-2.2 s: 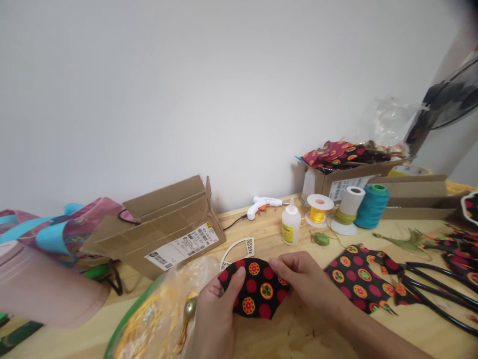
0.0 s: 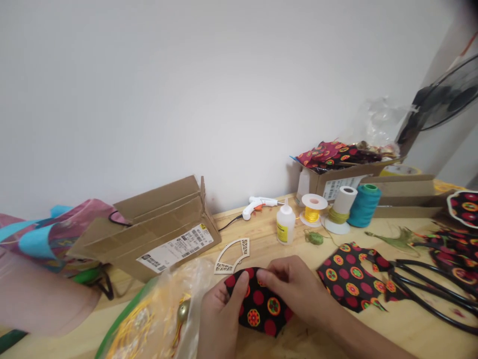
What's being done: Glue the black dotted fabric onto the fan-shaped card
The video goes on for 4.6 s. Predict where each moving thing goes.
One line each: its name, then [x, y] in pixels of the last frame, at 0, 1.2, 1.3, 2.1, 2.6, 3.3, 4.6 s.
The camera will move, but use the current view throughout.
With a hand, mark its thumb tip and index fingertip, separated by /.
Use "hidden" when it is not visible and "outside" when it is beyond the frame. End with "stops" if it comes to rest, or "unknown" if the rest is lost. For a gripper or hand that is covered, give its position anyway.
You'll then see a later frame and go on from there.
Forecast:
fan-shaped card covered in black dotted fabric: [261, 301] [254, 290] [253, 290] [256, 289] [249, 281] [246, 277] [249, 279]
left hand: [251, 272]/[255, 273] [249, 273]/[249, 269] [244, 271]/[248, 266] [235, 263]/[247, 265] [244, 271]/[250, 279] [233, 267]/[238, 268] [233, 266]/[238, 263]
right hand: [258, 274]/[275, 294] [260, 269]/[272, 285] [261, 268]/[272, 284] [264, 266]/[273, 285] [251, 286]/[254, 295] [262, 272]/[262, 261] [271, 246]/[270, 274]

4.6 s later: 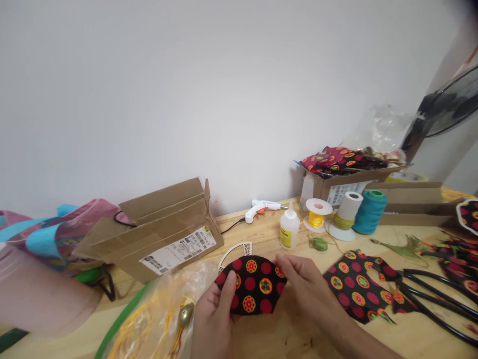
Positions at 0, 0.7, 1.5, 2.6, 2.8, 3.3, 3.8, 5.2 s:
fan-shaped card covered in black dotted fabric: [252, 285] [248, 284] [249, 298] [257, 299] [257, 300] [265, 297] [262, 301] [266, 304]
left hand: [236, 271]/[240, 267] [229, 271]/[234, 265] [246, 302]/[248, 302] [250, 314]/[257, 310] [250, 311]/[258, 311] [250, 305]/[260, 305] [246, 304]/[253, 301] [247, 312]/[259, 300]
right hand: [275, 252]/[273, 280] [281, 250]/[282, 263] [264, 298]/[263, 296] [270, 288]/[265, 299] [272, 289]/[265, 300] [261, 297]/[277, 299] [274, 301]/[263, 304] [278, 303]/[262, 310]

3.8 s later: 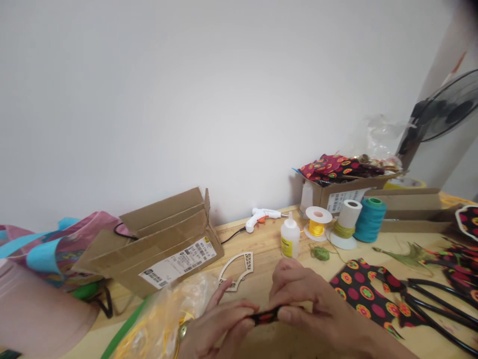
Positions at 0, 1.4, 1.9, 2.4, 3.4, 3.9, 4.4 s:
fan-shaped card covered in black dotted fabric: [265, 316] [269, 319] [269, 324] [263, 325] [267, 323] [258, 323] [261, 323]
right hand: [277, 317]/[266, 320] [281, 319]/[265, 326] [269, 302]/[280, 323] [269, 293]/[281, 312] [271, 292]/[262, 299] [264, 314]/[257, 309] [262, 315]/[252, 301]

